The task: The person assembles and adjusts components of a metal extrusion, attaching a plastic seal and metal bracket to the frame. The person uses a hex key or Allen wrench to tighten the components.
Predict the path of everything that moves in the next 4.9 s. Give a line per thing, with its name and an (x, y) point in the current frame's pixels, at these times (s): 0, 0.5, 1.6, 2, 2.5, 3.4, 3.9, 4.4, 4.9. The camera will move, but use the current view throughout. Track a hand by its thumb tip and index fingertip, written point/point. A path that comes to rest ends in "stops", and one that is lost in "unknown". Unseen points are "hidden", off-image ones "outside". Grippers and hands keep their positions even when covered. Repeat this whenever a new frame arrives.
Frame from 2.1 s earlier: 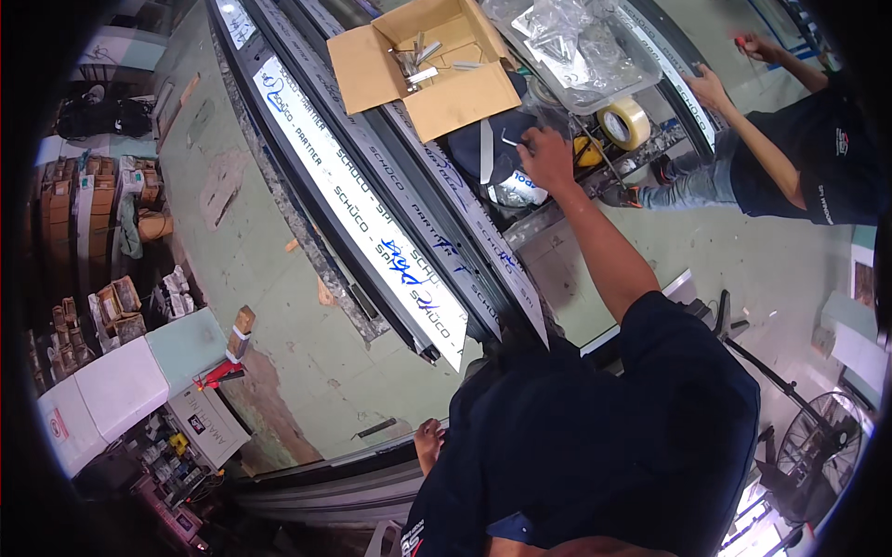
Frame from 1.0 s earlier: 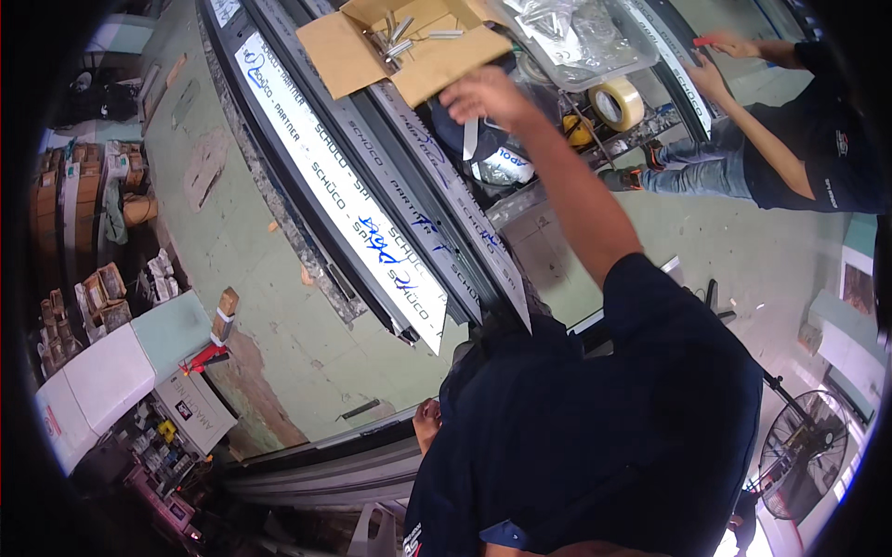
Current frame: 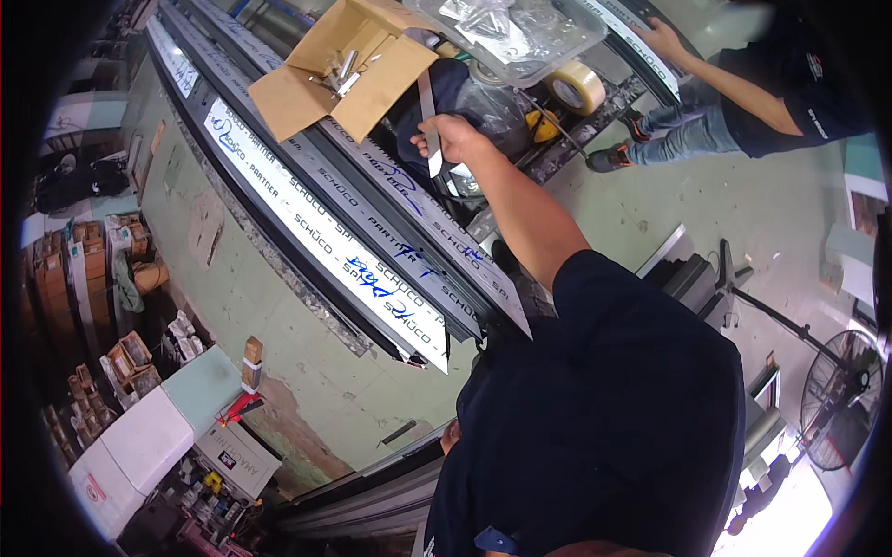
long flat metal strip with end bracket: (428, 109) (457, 113) (544, 112) (535, 158) (552, 258) (587, 429) (556, 517) (604, 446) (612, 373)
left hand: (452, 418)/(453, 416) (443, 415)/(442, 409) (434, 404)/(432, 399) (426, 397)/(427, 395) (422, 385)/(422, 380) (465, 395)/(471, 377) (464, 357)/(481, 348) (453, 366)/(469, 364) (551, 378)/(548, 360)
right hand: (423, 122)/(421, 126) (452, 129)/(452, 141) (492, 148)/(493, 149) (515, 191)/(519, 190) (567, 276)/(565, 284) (604, 431)/(617, 432) (571, 448)/(585, 443) (580, 438)/(580, 421) (656, 363)/(640, 359)

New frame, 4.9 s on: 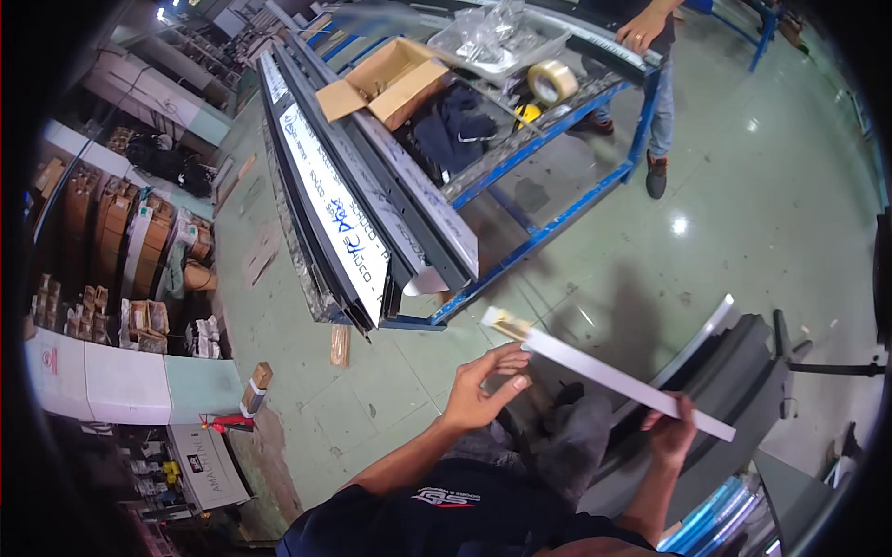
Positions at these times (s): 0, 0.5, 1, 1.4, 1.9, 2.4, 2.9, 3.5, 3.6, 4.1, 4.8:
long flat metal strip with end bracket: (610, 377) (593, 329) (570, 355) (600, 374) (518, 354) (526, 333) (546, 336) (524, 299) (526, 300) (563, 363) (579, 344)
left hand: (516, 376)/(515, 347) (436, 303)/(422, 267) (413, 237)/(426, 200) (409, 238)/(424, 201) (494, 353)/(502, 332) (481, 301)/(477, 296) (428, 262)/(433, 226) (436, 248)/(437, 211) (437, 246)/(438, 211) (436, 246)/(436, 210) (446, 250)/(435, 205)
right hand: (688, 395)/(665, 393) (667, 390)/(657, 372) (608, 414)/(603, 391) (621, 368)/(602, 359) (506, 360)/(520, 357) (530, 345)/(532, 335) (541, 339)/(543, 322) (531, 309)/(532, 294) (532, 311)/(532, 296) (552, 361)/(558, 353) (528, 329)/(526, 329)

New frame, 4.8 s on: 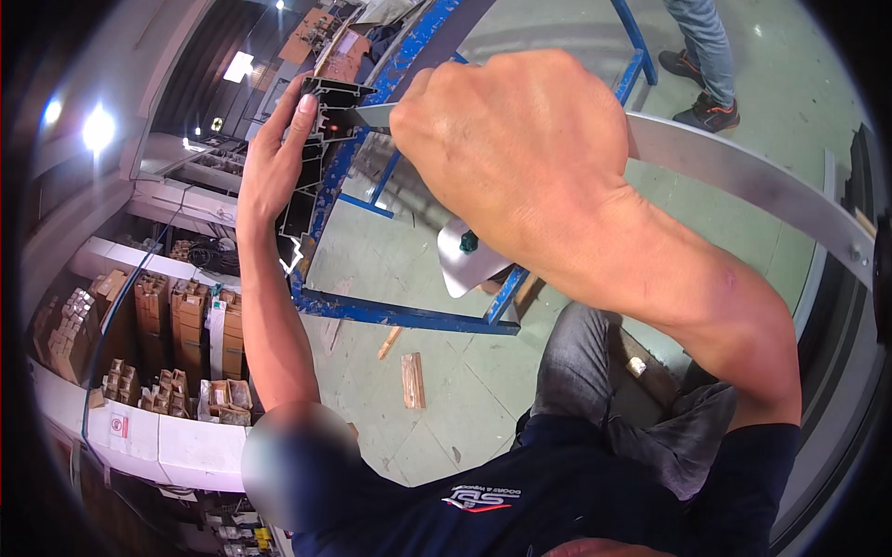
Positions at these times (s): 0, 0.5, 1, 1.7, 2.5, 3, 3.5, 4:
long flat metal strip with end bracket: (613, 132) (615, 129) (614, 98) (613, 134) (622, 156) (628, 169) (630, 169) (622, 172)
right hand: (470, 135)/(466, 137) (474, 134)/(473, 118) (495, 104)/(502, 104) (412, 158)/(414, 155) (419, 164)/(421, 166) (427, 174)/(423, 173) (461, 155)/(455, 144) (504, 159)/(503, 157)

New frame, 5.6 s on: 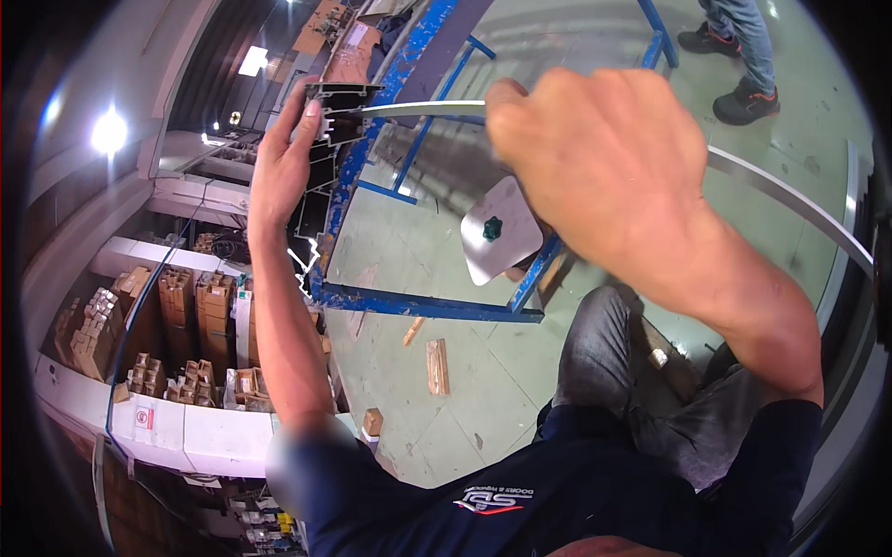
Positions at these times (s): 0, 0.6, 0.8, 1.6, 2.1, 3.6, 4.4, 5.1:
long flat metal strip with end bracket: (648, 134) (637, 147) (646, 163) (655, 139) (650, 138) (621, 171) (614, 123) (636, 149)
left hand: (312, 101)/(314, 77) (317, 149)/(308, 146) (359, 146)/(355, 155) (361, 128)/(346, 138) (368, 127)/(356, 135) (369, 126)/(363, 125) (386, 127)/(358, 119) (375, 126)/(365, 127)
right hand: (540, 141)/(530, 123) (548, 159)/(556, 145) (581, 167)/(589, 156) (590, 127)/(595, 121) (570, 126)/(578, 120) (591, 202)/(571, 159) (422, 152)/(431, 159) (451, 150)/(454, 150)

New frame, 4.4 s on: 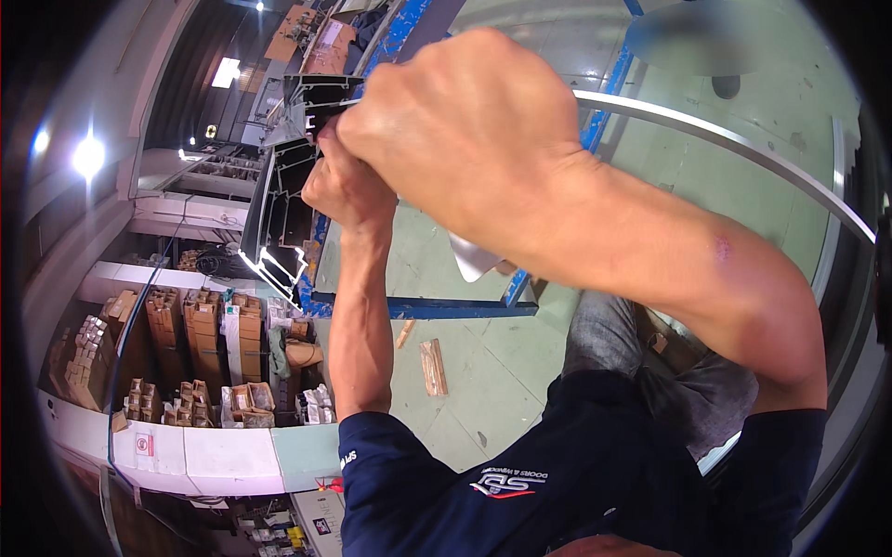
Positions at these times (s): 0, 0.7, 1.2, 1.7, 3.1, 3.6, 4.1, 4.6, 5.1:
long flat metal strip with end bracket: (620, 106) (644, 131) (647, 145) (600, 130) (605, 139) (607, 147) (623, 163) (635, 136) (623, 127)
left hand: (372, 123)/(342, 116) (358, 123)/(349, 124) (352, 125)/(345, 133) (348, 128)/(341, 135) (351, 127)/(344, 136) (347, 129)/(342, 142) (348, 128)/(340, 134) (349, 131)/(337, 138) (349, 121)/(345, 131)
right hand: (418, 143)/(429, 150) (451, 139)/(454, 138) (516, 146)/(506, 118) (536, 138)/(521, 103) (537, 145)/(520, 111) (533, 152)/(511, 117) (522, 152)/(500, 108) (532, 141)/(521, 120) (536, 131)/(530, 112)

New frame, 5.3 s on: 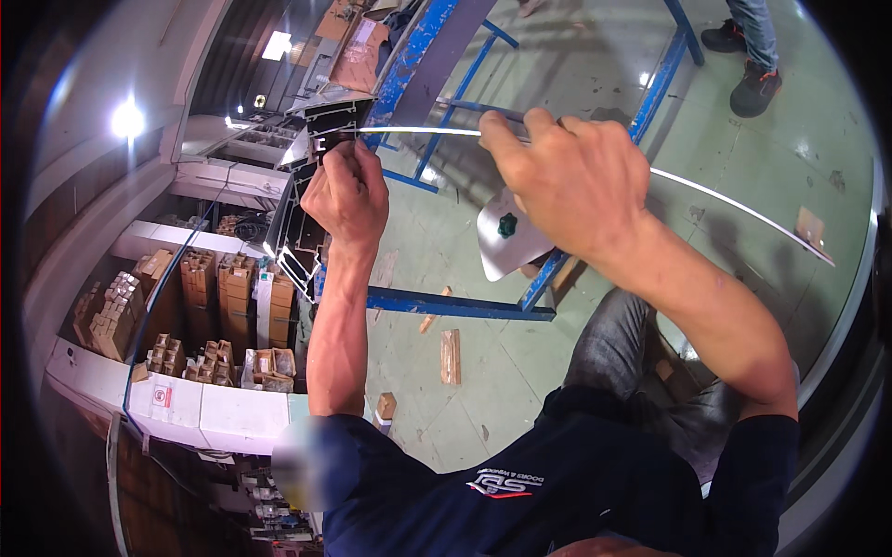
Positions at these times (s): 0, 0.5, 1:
long flat metal strip with end bracket: (599, 156) (615, 181) (594, 153)
left hand: (361, 142)/(356, 151) (359, 147)/(355, 159) (384, 147)/(374, 152)
right hand: (527, 162)/(507, 129) (508, 167)/(486, 134) (507, 153)/(510, 131)

